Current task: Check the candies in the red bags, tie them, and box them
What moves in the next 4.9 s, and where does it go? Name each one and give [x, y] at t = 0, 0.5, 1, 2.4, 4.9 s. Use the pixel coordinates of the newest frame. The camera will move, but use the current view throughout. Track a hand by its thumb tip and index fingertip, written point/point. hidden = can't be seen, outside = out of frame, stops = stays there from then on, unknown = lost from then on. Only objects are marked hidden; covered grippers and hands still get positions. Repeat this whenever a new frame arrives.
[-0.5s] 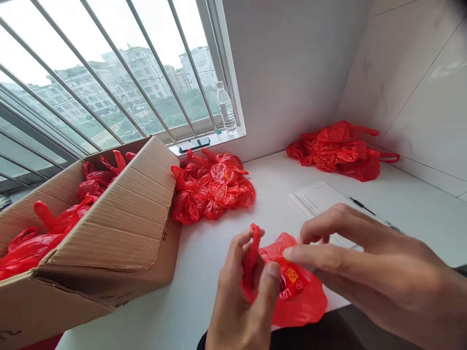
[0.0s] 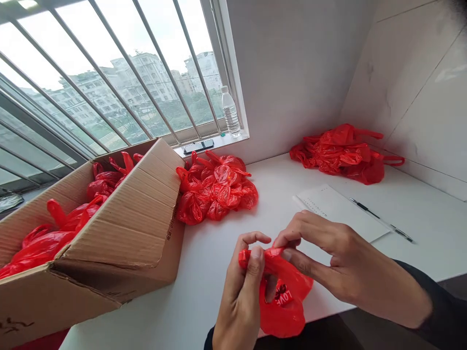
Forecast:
red plastic candy bag with loop handle: [281, 295] [279, 285] [281, 282] [269, 274] [197, 179]
left hand: [259, 245]/[269, 243] [264, 268]/[275, 254] [252, 268]/[257, 239] [257, 266]/[260, 243] [198, 171]/[193, 166]
right hand: [287, 258]/[281, 259] [273, 237]/[262, 241] [274, 243]/[269, 254] [275, 260]/[265, 241] unknown

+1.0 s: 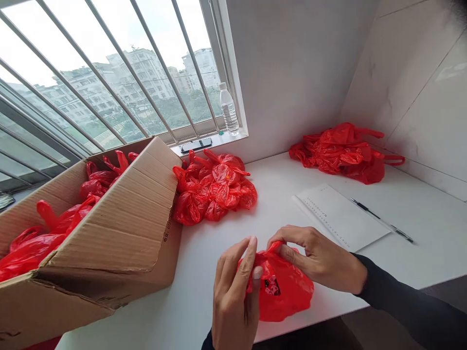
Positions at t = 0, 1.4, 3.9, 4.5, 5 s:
red plastic candy bag with loop handle: [281, 286] [268, 275] [195, 179] [197, 172] [197, 172]
left hand: [252, 272]/[257, 244] [257, 268]/[259, 245] [196, 171]/[190, 166] unknown
right hand: [275, 247]/[269, 258] [275, 262]/[264, 243] unknown

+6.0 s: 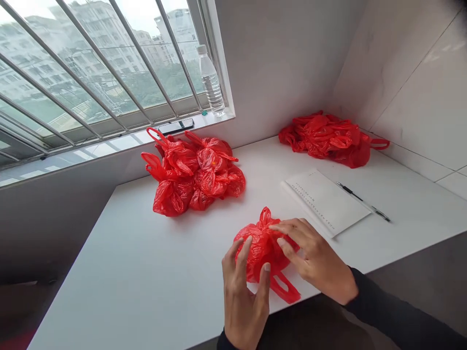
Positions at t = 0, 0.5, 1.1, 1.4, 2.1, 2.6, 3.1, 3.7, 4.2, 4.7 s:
red plastic bag of candies: [263, 252] [262, 252] [263, 253] [267, 257] [257, 263] [262, 267] [256, 264] [264, 276] [284, 285] [290, 291]
left hand: [261, 264]/[251, 240] [232, 260]/[229, 250] [229, 252]/[221, 236] [233, 245]/[235, 244] [221, 258]/[224, 262] [234, 270]/[237, 259] [215, 260]/[204, 240] [194, 263]/[213, 264] [222, 264]/[240, 298] [257, 261]/[269, 280]
right hand: [282, 243]/[268, 231] [296, 229]/[288, 225] [295, 224]/[295, 222] [295, 225]/[297, 230] [276, 256]/[269, 259] [265, 263]/[264, 257] [269, 255]/[256, 242] [304, 221]/[289, 219] [301, 240]/[285, 243] [293, 261]/[289, 255]

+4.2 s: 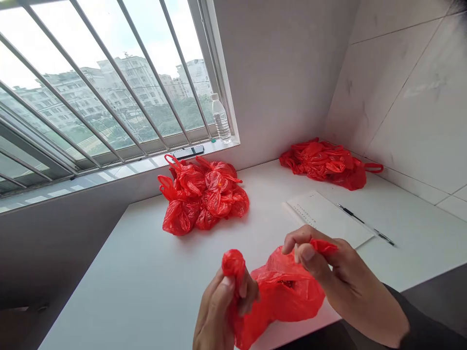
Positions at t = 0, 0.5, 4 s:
red plastic bag of candies: [281, 292] [287, 298] [268, 290]
left hand: [229, 272]/[244, 305] [259, 271]/[271, 292] [221, 296]/[225, 296]
right hand: [293, 252]/[283, 256] [287, 268]/[286, 267] [291, 304]/[274, 296]

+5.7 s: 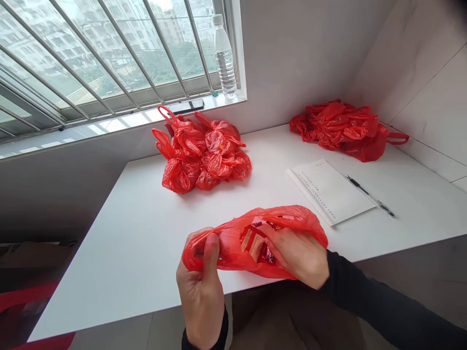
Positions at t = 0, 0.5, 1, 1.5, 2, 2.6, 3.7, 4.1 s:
red plastic bag of candies: [266, 243] [272, 241] [264, 243] [279, 250] [286, 263] [268, 251] [264, 248] [258, 248]
left hand: [214, 235]/[217, 241] [249, 261]/[258, 247] [216, 239]/[231, 249] [315, 276]/[273, 209] [307, 235]/[291, 265] [288, 230]/[281, 251] [211, 239]/[219, 230] [237, 225]/[232, 211]
right hand: [270, 239]/[257, 230] [284, 229]/[278, 222] [295, 231]/[286, 236] [307, 233]/[311, 229] [303, 232]/[278, 209] [287, 235]/[283, 235] [296, 217]/[293, 222] [255, 236]/[248, 212]

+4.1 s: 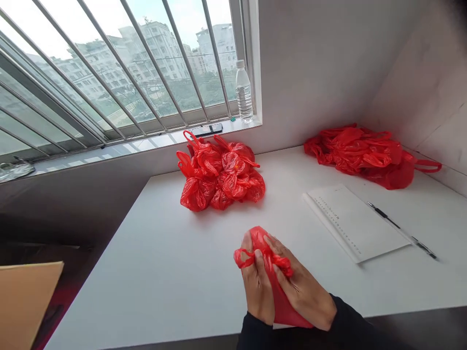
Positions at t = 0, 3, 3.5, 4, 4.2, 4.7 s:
red plastic candy bag with loop handle: [205, 160] [205, 160] [173, 179] [125, 208] [108, 218] [148, 222]
red plastic bag of candies: [274, 277] [125, 226] stops
large open cardboard box: [26, 306] hidden outside stops
right hand: [273, 266]/[266, 237] [174, 157]/[179, 154] unknown

